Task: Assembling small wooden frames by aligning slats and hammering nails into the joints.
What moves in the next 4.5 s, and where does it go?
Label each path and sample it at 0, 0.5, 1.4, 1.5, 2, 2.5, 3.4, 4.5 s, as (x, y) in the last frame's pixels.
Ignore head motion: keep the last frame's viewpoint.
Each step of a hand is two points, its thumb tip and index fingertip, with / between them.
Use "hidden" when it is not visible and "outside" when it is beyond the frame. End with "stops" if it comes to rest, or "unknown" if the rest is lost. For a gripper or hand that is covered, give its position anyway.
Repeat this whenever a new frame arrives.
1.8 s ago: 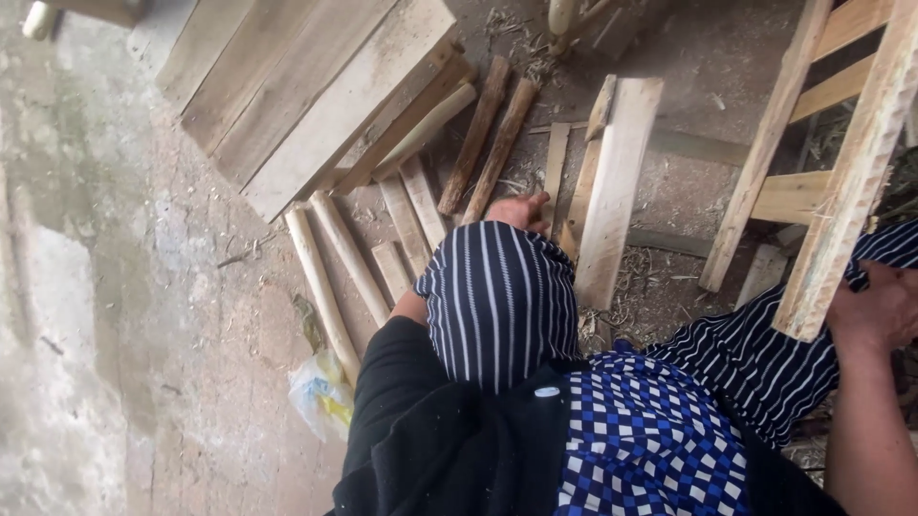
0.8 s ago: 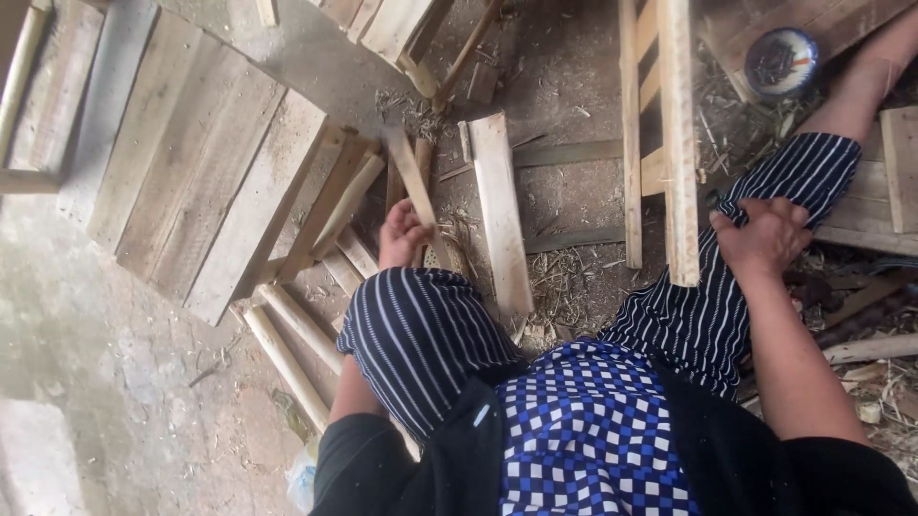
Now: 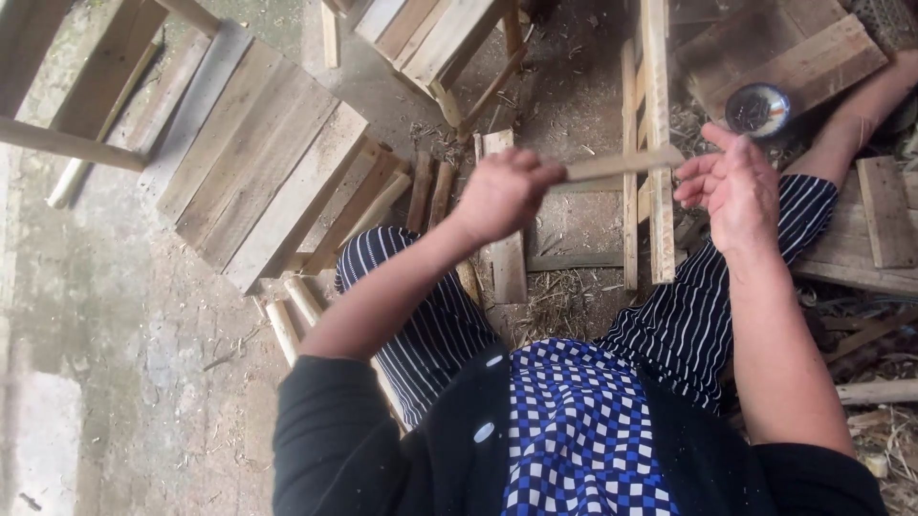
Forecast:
thin pale wooden slat: (600, 168) (603, 170) (583, 131) stops
left hand: (550, 166)/(558, 169) (545, 177)/(542, 160) (489, 171)/(481, 132) (492, 171)/(484, 133) (491, 162)/(489, 136) (504, 161)/(498, 137) (502, 160)/(501, 139) (499, 153)/(497, 132)
right hand: (743, 139)/(704, 126) (683, 167)/(681, 153) (674, 121)/(671, 115) (673, 120)/(672, 114) (655, 138)/(662, 113) (648, 153)/(663, 116) (649, 157)/(668, 119) (657, 148)/(665, 111)

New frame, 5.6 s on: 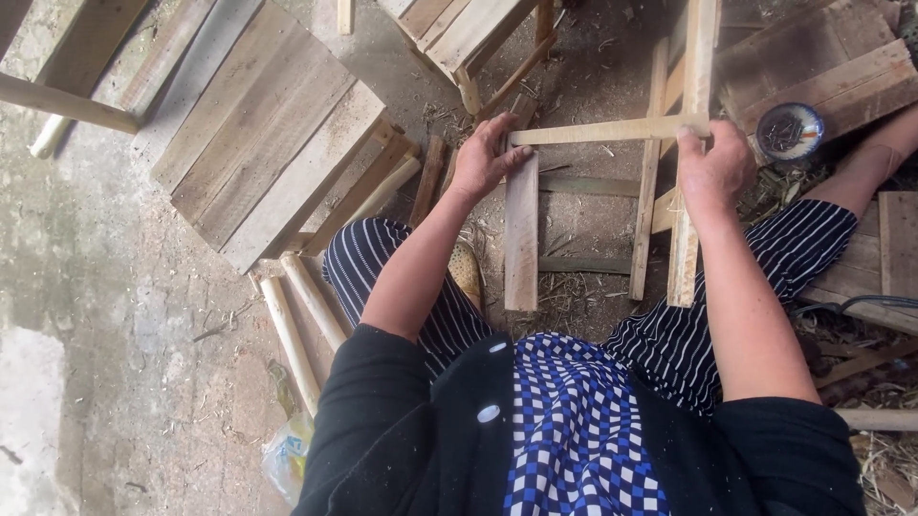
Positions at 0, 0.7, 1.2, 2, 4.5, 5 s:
left hand: (533, 152)/(517, 115) (530, 153)/(525, 129) (527, 148)/(525, 129) (516, 154)/(498, 85) (364, 263)/(384, 264) (336, 277)/(357, 269)
right hand: (677, 132)/(698, 133) (668, 141)/(695, 107) (668, 143)/(696, 108) (748, 183)/(785, 156) unknown

